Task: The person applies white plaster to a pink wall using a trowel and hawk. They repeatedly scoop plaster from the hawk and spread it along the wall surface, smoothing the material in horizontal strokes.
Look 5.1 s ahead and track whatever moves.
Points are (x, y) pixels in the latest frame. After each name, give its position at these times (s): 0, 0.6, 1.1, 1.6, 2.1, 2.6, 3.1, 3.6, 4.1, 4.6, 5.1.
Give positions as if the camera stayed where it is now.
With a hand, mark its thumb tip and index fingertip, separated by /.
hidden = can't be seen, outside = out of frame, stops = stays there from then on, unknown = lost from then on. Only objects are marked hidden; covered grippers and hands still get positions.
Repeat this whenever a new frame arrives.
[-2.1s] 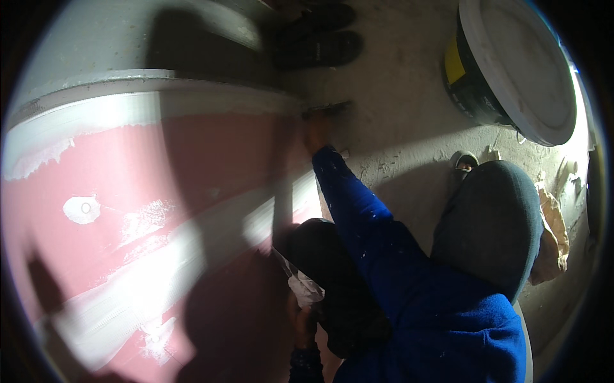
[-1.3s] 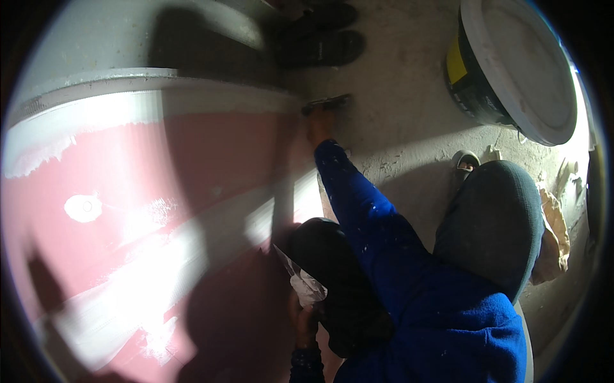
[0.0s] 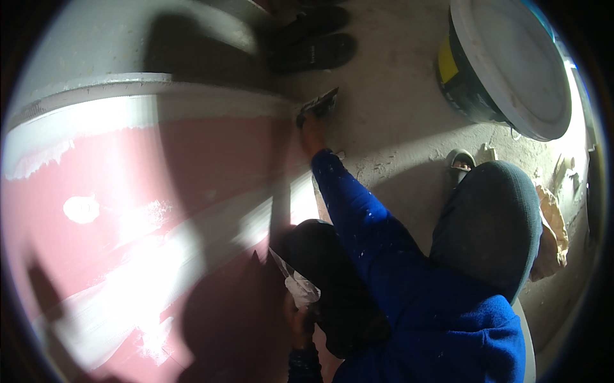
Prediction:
wide putty knife with handle: (294, 282) (295, 282) (296, 282) (296, 280) (297, 278) (293, 277) (289, 275) (304, 259) (281, 295) (306, 337) (360, 356)
dark rectangular metal scraper: (318, 105) (317, 107) (283, 122) (284, 133) (316, 106) (282, 105) (273, 100) (51, 56) (358, 353) (460, 267) (547, 218)
left hand: (303, 306)/(303, 282) (303, 308)/(303, 281) (304, 306)/(303, 283) (304, 306)/(302, 280) (303, 303)/(301, 281) (299, 301)/(293, 278) (293, 301)/(292, 276) (309, 302)/(306, 267) (295, 331)/(281, 288) (321, 366)/(284, 332) (353, 376)/(320, 360)
right hand: (304, 113)/(301, 115) (303, 121)/(302, 118) (294, 126)/(291, 111) (298, 137)/(296, 127) (303, 122)/(305, 107) (266, 117)/(267, 108) (251, 127)/(252, 109) unknown

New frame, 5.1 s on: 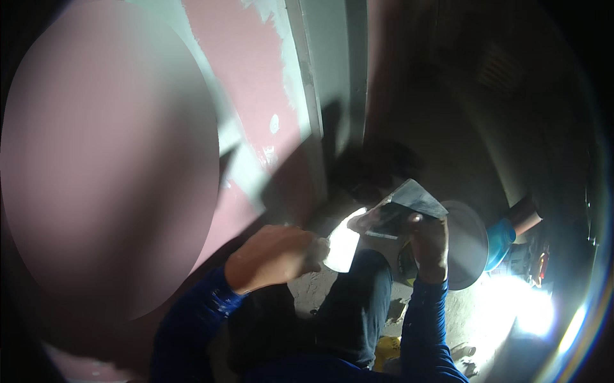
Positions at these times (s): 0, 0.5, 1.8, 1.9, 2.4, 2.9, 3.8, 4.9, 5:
wide putty knife with handle: (338, 246) (331, 214) (274, 187) (277, 198) (285, 230) (288, 231) (293, 237) (287, 230) (288, 232)
dark rectangular metal scraper: (400, 211) (372, 220) (392, 154) (386, 146) (314, 42) (320, 40) (329, 116) (321, 58) (325, 71)
left hand: (319, 265)/(309, 251) (306, 244)/(305, 230) (250, 212)/(253, 207) (253, 229)/(255, 215) (260, 255)/(263, 244) (260, 254)/(267, 245) (257, 258)/(263, 249) (254, 252)/(260, 245) (254, 253)/(260, 247)
right hand: (420, 217)/(404, 208) (374, 246)/(367, 221) (401, 155)/(391, 142) (392, 144)/(386, 133) (323, 47)/(311, 38) (315, 48)/(310, 39) (323, 124)/(316, 105) (314, 66)/(312, 55) (316, 81)/(314, 68)

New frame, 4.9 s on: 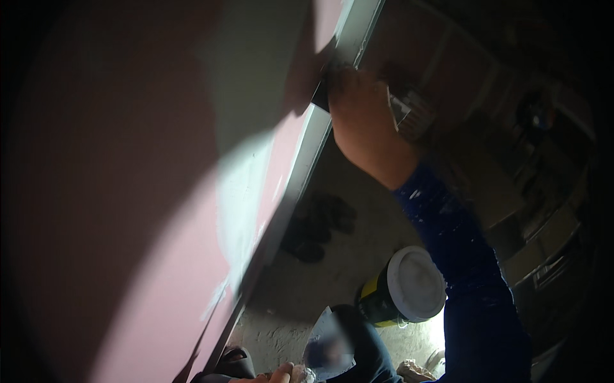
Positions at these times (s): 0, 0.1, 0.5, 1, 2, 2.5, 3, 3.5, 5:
wide putty knife with handle: (324, 350) (325, 352) (312, 343) (289, 311) (304, 322) (316, 314) (349, 318) (353, 321) (386, 325)
dark rectangular metal scraper: (355, 98) (351, 116) (331, 184) (339, 304) outside (372, 77) (356, 159) (351, 230) (412, 302)
left hand: outside/(290, 380) outside/(290, 381) (287, 380)/(281, 366) (285, 360)/(277, 332) (285, 366)/(278, 342) (289, 359)/(288, 337) (316, 371)/(312, 342) (327, 373)/(322, 346) (388, 373)/(376, 349)
right hand: (340, 106)/(341, 89) (332, 127)/(334, 108) (326, 201)/(315, 173) (352, 337)/(338, 331) outside (354, 86)/(350, 67) (340, 166)/(336, 141) (343, 234)/(335, 207) (421, 299)/(407, 295)

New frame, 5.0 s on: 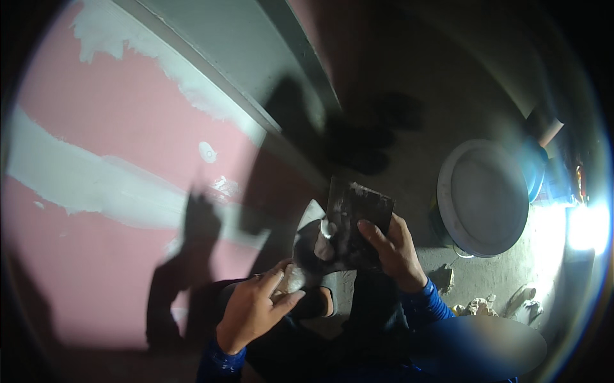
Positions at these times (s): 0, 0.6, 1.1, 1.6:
wide putty knife with handle: (311, 245) (307, 262) (304, 244) (223, 187)
dark rectangular metal scraper: (358, 223) (372, 239) (369, 210) (368, 191)
left hand: (299, 296)/(289, 267) (288, 301)/(290, 279) (281, 287)/(279, 265) (212, 228)/(215, 220)
right hand: (364, 221)/(358, 212) (382, 263)/(357, 242) (383, 237)/(346, 238) (384, 200)/(371, 191)

